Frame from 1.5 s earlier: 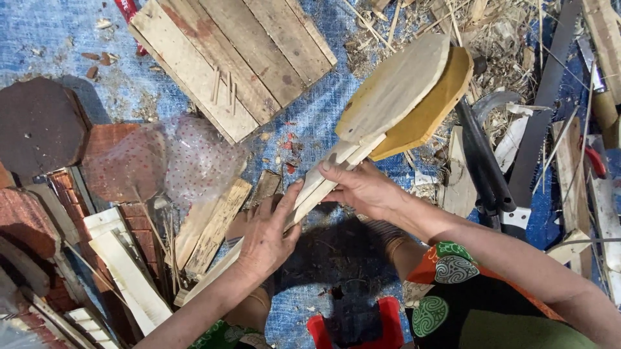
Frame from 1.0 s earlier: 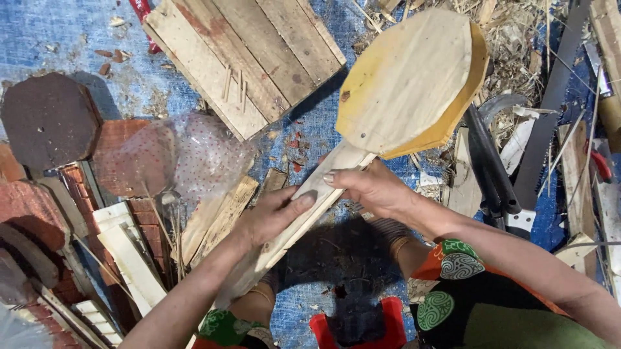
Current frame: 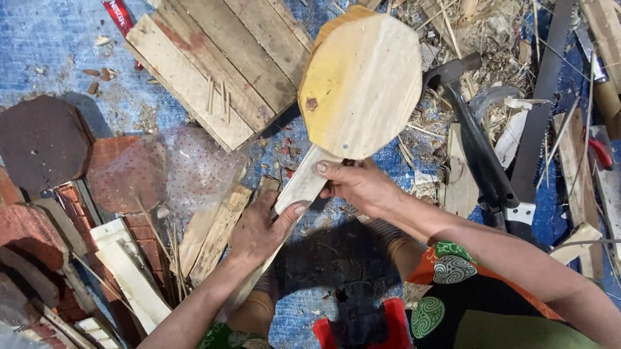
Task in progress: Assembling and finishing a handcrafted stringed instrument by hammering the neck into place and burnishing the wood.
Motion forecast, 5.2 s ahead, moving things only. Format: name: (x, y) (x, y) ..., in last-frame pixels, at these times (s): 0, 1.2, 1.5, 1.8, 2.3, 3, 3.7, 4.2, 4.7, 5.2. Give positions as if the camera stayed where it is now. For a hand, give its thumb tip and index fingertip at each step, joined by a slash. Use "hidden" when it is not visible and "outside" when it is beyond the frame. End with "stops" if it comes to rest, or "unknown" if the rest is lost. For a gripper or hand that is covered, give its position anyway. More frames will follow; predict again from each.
wooden stringed instrument with octagonal yellow body: (321, 161) (313, 168) stops
black-handled claw hammer: (472, 131) (464, 122) (436, 145) (376, 167) (368, 173) (369, 172) (365, 170) (368, 172) (365, 165) (372, 175)
left hand: (299, 206)/(282, 211) (292, 197)/(276, 199) stops
right hand: (320, 165)/(314, 163) (461, 120)/(466, 114) (420, 146)/(432, 138) (373, 188)/(386, 174) (371, 186)/(370, 172) (368, 183)/(376, 171) (371, 182)/(378, 172) (369, 188)/(379, 174) (371, 184)/(377, 172) (374, 183)/(381, 172)

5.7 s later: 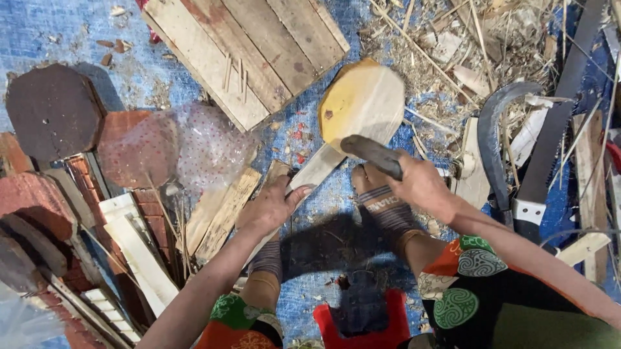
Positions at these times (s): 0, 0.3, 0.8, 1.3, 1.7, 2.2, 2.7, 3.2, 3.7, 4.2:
wooden stringed instrument with octagonal yellow body: (329, 156) (327, 156) (331, 155) (329, 156) (352, 149) (368, 148) (347, 153) (337, 156) (331, 157) (329, 156)
black-handled claw hammer: (384, 160) (390, 160) (469, 118) (499, 111) (502, 124) stops
left hand: (306, 185)/(290, 187) (304, 183)/(287, 183) (308, 183)/(291, 178) (303, 206)/(290, 169) (323, 210)/(314, 170) (306, 224)/(333, 196) (322, 198)/(307, 192) (313, 193)/(299, 197) (306, 189)/(290, 186) (304, 187)/(289, 183)
right hand: (386, 175)/(390, 164) (380, 168)/(384, 173) (439, 116)/(462, 112) (487, 110)/(505, 97) (389, 176)/(391, 168) (360, 181)/(339, 160) (344, 163)/(342, 169) (331, 164)/(337, 176) (362, 145)/(363, 139) (346, 143)/(341, 139)

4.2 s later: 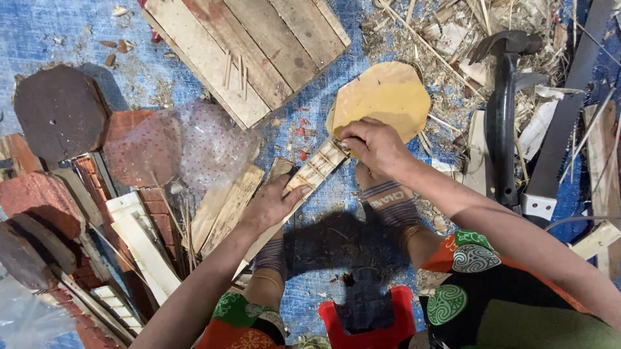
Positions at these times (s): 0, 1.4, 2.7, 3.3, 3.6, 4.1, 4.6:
black-handled claw hammer: (505, 114) (505, 114) (505, 114) (511, 119) (525, 106) (489, 93) (438, 127)
right hand: (346, 141)/(342, 137) (344, 141)/(342, 133) (348, 132)/(346, 132) (492, 124)/(517, 117) (513, 107)/(520, 111) (538, 67)/(489, 72) (466, 111)/(434, 89)

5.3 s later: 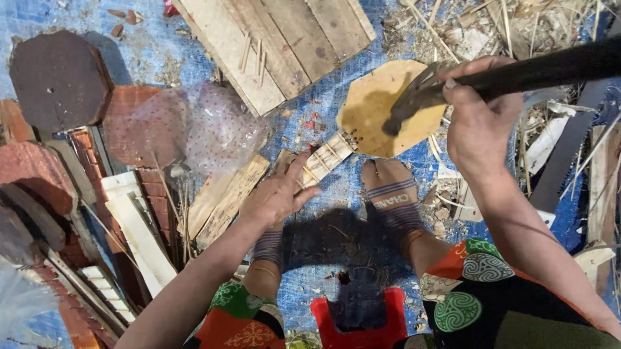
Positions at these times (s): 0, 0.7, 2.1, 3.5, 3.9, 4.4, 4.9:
black-handled claw hammer: (485, 82) (377, 92) (285, 130) (297, 103) (297, 130) (292, 135) (302, 97)
right hand: (447, 87)/(472, 68) (353, 95)/(362, 96) (301, 144)/(294, 134) (313, 128)/(316, 121) (319, 149)/(312, 141) (313, 153)/(308, 146) (315, 126)/(319, 112)

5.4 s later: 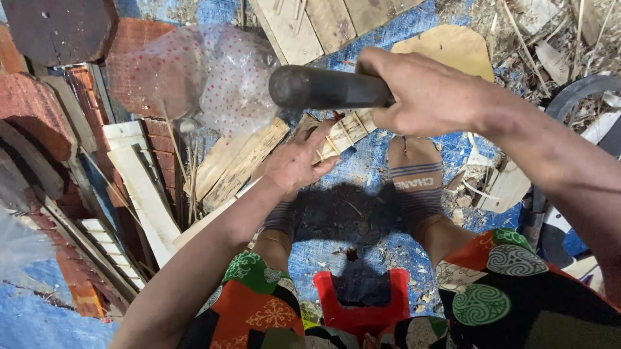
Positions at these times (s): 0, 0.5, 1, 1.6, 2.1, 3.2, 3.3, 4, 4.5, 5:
wooden stringed instrument with octagonal yellow body: (362, 123) (360, 128) (357, 131) (357, 136) (355, 138) (359, 125) (358, 125) (367, 119) stops
black-handled claw hammer: (378, 92) (367, 102) (365, 104) (359, 111) (356, 114) (346, 78) (348, 77) (344, 44) (353, 54) (351, 57)
left hand: (335, 160)/(330, 120) (331, 163)/(327, 123) (332, 162)/(326, 128) (334, 162)/(327, 136) (333, 161)/(323, 142) (335, 158)/(326, 120) stops
right hand: (391, 112)/(374, 85) (367, 120)/(361, 100) (366, 123)/(359, 104) (358, 130)/(359, 113) (359, 134)/(356, 115) (340, 98)/(348, 87) (342, 99)/(347, 86) (345, 74)/(330, 45) (351, 76)/(345, 56) (350, 78)/(342, 55)

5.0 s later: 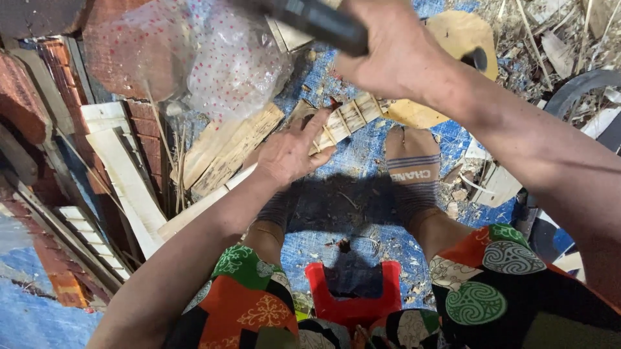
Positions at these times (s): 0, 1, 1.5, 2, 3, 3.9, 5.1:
wooden stringed instrument with octagonal yellow body: (364, 109) (364, 107) (349, 118) (347, 117) (349, 118) (370, 90) (360, 96)
black-handled claw hammer: (354, 39) (388, 56) (354, 93) (348, 86) (361, 96) (386, 109) (389, 116)
left hand: (335, 150)/(324, 107) (335, 148)/(324, 107) (330, 149)/(322, 105) (329, 149)/(322, 103) (329, 149)/(321, 103) (316, 151)/(317, 150) (340, 147)/(327, 101)
right hand: (352, 62)/(344, 36) (387, 85)/(375, 67) (348, 100)/(349, 94) (342, 87)/(349, 85) (343, 101)/(355, 95) (362, 126)/(377, 117) (366, 122)/(376, 115)

